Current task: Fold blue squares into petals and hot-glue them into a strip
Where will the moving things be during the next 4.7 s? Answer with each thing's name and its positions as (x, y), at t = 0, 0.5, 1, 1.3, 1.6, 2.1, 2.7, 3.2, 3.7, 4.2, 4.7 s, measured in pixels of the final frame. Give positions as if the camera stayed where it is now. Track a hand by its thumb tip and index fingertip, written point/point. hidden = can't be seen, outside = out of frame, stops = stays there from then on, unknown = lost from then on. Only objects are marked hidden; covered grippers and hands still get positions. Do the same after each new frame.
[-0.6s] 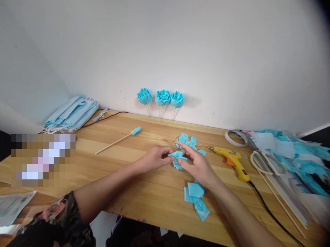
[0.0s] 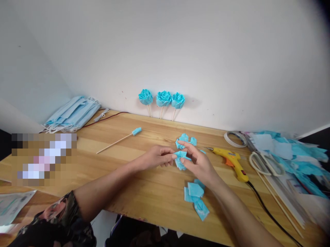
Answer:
blue folded petal strip: (180, 157) (175, 145) (171, 141) (175, 145) (179, 155) (179, 157) (181, 154) stops
blue folded petal: (180, 165) (180, 153) (188, 159) (178, 177) stops
left hand: (178, 157)/(174, 164) (173, 148)/(167, 153) (169, 143)/(165, 149) (172, 148)/(167, 152) (177, 156)/(170, 162) (176, 151)/(171, 159) (177, 155)/(175, 156) (175, 153)/(170, 156) (175, 154)/(171, 157) (176, 156)/(171, 159) (178, 155)/(172, 157)
right hand: (180, 158)/(177, 142) (184, 153)/(182, 136) (187, 153)/(183, 145) (186, 152)/(181, 155) (183, 154)/(179, 143) (180, 158)/(176, 146) (182, 155)/(179, 144) (187, 151)/(184, 141) (182, 155)/(179, 141) (182, 155)/(179, 144) (183, 153)/(182, 140)

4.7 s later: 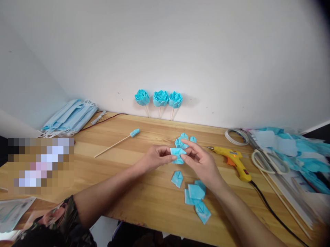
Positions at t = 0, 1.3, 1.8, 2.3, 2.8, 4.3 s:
blue folded petal strip: (178, 156) (178, 156) (178, 159) (178, 164) (177, 157) (177, 154)

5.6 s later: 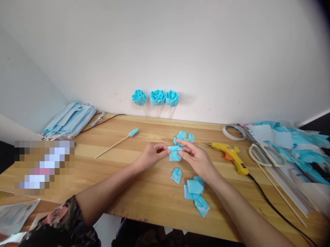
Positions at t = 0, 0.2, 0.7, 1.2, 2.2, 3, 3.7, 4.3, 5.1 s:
blue folded petal strip: (175, 153) (175, 150) (165, 139) (162, 137) (163, 138) (165, 140) (165, 140) (165, 139) (163, 136)
yellow hot glue gun: (230, 152) (230, 152) (231, 154) (231, 148) (195, 150) (190, 151) (195, 149) (199, 149) (227, 142)
left hand: (172, 151)/(167, 156) (170, 146)/(167, 156) (163, 139)/(161, 148) (160, 136)/(159, 144) (160, 137)/(160, 146) (162, 139)/(162, 146) (162, 138)/(162, 147) (161, 138)/(163, 146) (159, 136)/(160, 142)
right hand: (178, 152)/(175, 142) (180, 150)/(178, 139) (225, 142)/(224, 143) (234, 156)/(234, 152) (193, 153)/(189, 156) (190, 155)/(187, 145) (193, 153)/(192, 142) (196, 152)/(195, 140) (227, 137)/(224, 144)

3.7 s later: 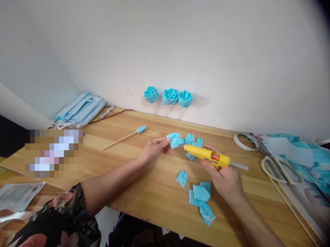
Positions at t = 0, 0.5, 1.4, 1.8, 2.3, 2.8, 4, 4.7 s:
blue folded petal strip: (175, 141) (175, 140) (173, 137) (173, 138) (173, 139) (178, 143) (179, 146) (180, 147)
blue folded petal: (182, 178) (182, 178) (182, 178) (182, 178) (182, 180) (185, 157) (181, 153) (181, 153)
yellow hot glue gun: (208, 155) (213, 155) (241, 151) (235, 151) stops
left hand: (173, 139)/(171, 148) (172, 138)/(172, 146) (170, 137)/(169, 142) (169, 136)/(168, 144) (170, 137)/(168, 144) (174, 141)/(174, 150) (176, 142)/(175, 152) (177, 143)/(182, 146)
right hand: (204, 158)/(203, 146) (207, 157)/(206, 144) (241, 146)/(235, 153) (212, 159)/(206, 160) (187, 172)/(186, 175) (190, 154)/(192, 154) (186, 151)/(190, 148) (186, 151)/(189, 148)

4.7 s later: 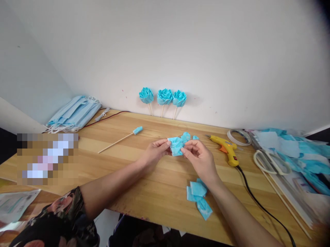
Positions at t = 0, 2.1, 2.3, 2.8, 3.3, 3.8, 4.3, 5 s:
blue folded petal strip: (176, 145) (178, 149) (181, 147) (179, 149) (180, 149) (180, 149) (180, 156) (181, 161)
blue folded petal: (177, 152) (177, 156) (179, 154) (179, 155) (178, 156) (179, 155) (178, 162) (181, 167)
left hand: (173, 142)/(178, 144) (178, 153)/(177, 139) (175, 146)/(177, 137) (176, 150)/(172, 154) (176, 151)/(173, 155) (176, 145)/(173, 153) (178, 152)/(175, 156) (179, 156)/(176, 162)
right hand: (182, 149)/(185, 146) (180, 152)/(178, 139) (183, 151)/(182, 137) (183, 149)/(181, 138) (181, 151)/(179, 139) (184, 150)/(182, 137) (181, 151)/(179, 140) (183, 150)/(179, 143)

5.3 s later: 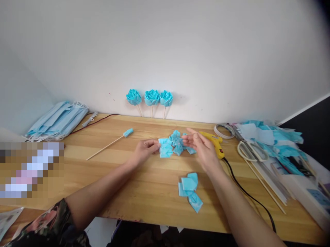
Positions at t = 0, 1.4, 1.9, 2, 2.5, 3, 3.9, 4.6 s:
blue folded petal strip: (166, 148) (158, 138) (158, 139) (158, 139) (161, 140) (166, 147) (169, 148) (169, 149)
blue folded petal: (166, 153) (159, 143) (159, 144) (160, 144) (162, 146) (166, 153) (168, 155) (169, 155)
left hand: (163, 144)/(160, 151) (154, 136)/(153, 144) (154, 136)/(152, 145) (154, 136)/(152, 144) (156, 138)/(155, 147) (163, 143)/(161, 150) (167, 149)/(165, 156) (167, 151)/(163, 157)

